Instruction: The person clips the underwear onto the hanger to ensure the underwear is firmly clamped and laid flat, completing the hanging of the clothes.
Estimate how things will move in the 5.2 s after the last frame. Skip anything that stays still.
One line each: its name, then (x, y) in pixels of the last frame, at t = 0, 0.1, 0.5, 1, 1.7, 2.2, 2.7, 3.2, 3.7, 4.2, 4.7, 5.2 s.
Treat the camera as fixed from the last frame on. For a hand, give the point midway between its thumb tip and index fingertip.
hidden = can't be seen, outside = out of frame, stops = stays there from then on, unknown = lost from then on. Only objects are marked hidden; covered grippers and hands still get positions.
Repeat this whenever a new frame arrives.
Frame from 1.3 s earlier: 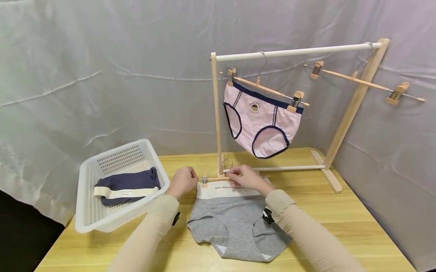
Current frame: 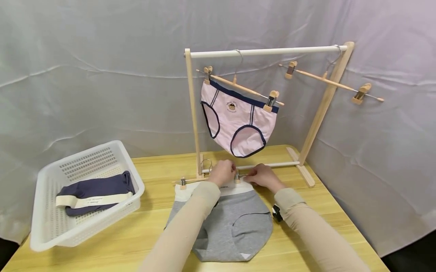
wooden clip hanger: (206, 179) (207, 179) (207, 179) (214, 177) (215, 176) (215, 175) (215, 174) (215, 174) (216, 175) (216, 178) (215, 179) (216, 174)
left hand: (237, 171) (238, 171) (238, 170) (239, 166) (239, 166) (238, 166) (236, 163) (237, 164) (238, 165) (239, 169) (236, 172) (224, 166)
right hand: (249, 181) (249, 181) (250, 180) (246, 175) (246, 175) (247, 176) (248, 175) (248, 173) (247, 173) (249, 176) (251, 174) (240, 169)

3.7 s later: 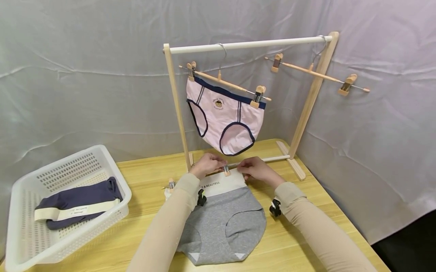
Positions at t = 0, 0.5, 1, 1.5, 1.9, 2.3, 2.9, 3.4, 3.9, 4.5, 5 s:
gray underwear with white waistband: (217, 218) (217, 218) (217, 218) (215, 217) (212, 218) (211, 218) (212, 218) (218, 220) (218, 220) (222, 219) (244, 209)
wooden clip hanger: (206, 175) (207, 177) (206, 178) (206, 174) (200, 179) (200, 179) (202, 180) (213, 178) (215, 176) (222, 174) (244, 165)
left hand: (229, 163) (230, 167) (227, 171) (214, 165) (199, 160) (186, 143) (184, 125) stops
right hand: (238, 170) (240, 173) (242, 171) (230, 167) (219, 169) (214, 173) (216, 179) (226, 178) (228, 177) (237, 176) (259, 168)

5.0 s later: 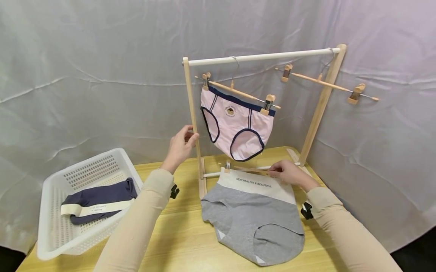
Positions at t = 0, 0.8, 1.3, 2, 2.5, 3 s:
gray underwear with white waistband: (253, 214) (268, 195) (274, 187) (285, 165) (289, 145) (286, 133)
wooden clip hanger: (253, 170) (271, 156) (276, 147) (285, 124) (286, 103) (282, 86)
right hand: (269, 174) (285, 159) (290, 151) (300, 129) (302, 107) (299, 90)

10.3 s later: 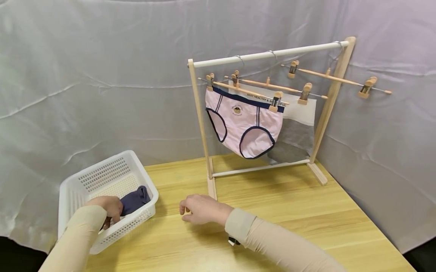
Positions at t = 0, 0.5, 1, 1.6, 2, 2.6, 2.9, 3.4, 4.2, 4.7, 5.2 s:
navy underwear with cream waistband: (125, 205) (124, 205) (124, 201) (129, 188) (140, 175) (161, 166) (180, 177) (209, 201) (204, 226) (201, 226) (207, 224)
left hand: (115, 222) (118, 212) (114, 201) (114, 188) (121, 174) (141, 164) (163, 171) (200, 192) (190, 233) (186, 229) (188, 221)
right hand: (184, 219) (186, 214) (190, 212) (191, 207) (193, 202) (200, 193) (212, 188) (230, 178) (223, 200) (235, 205) (245, 207)

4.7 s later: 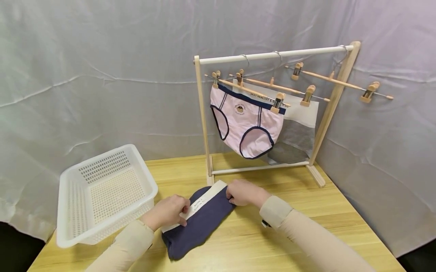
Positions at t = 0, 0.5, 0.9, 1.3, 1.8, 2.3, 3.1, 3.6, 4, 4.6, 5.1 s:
navy underwear with cream waistband: (200, 218) (206, 216) (209, 215) (214, 215) (217, 217) (219, 217) (218, 216) (218, 216) (218, 215) (216, 208) (217, 202)
left hand: (186, 220) (189, 213) (193, 210) (197, 208) (201, 210) (189, 206) (184, 212) (184, 209) (183, 206) (181, 199) (181, 192)
right hand: (235, 200) (244, 203) (247, 207) (249, 210) (254, 215) (251, 198) (254, 201) (253, 200) (250, 192) (253, 191) (252, 181)

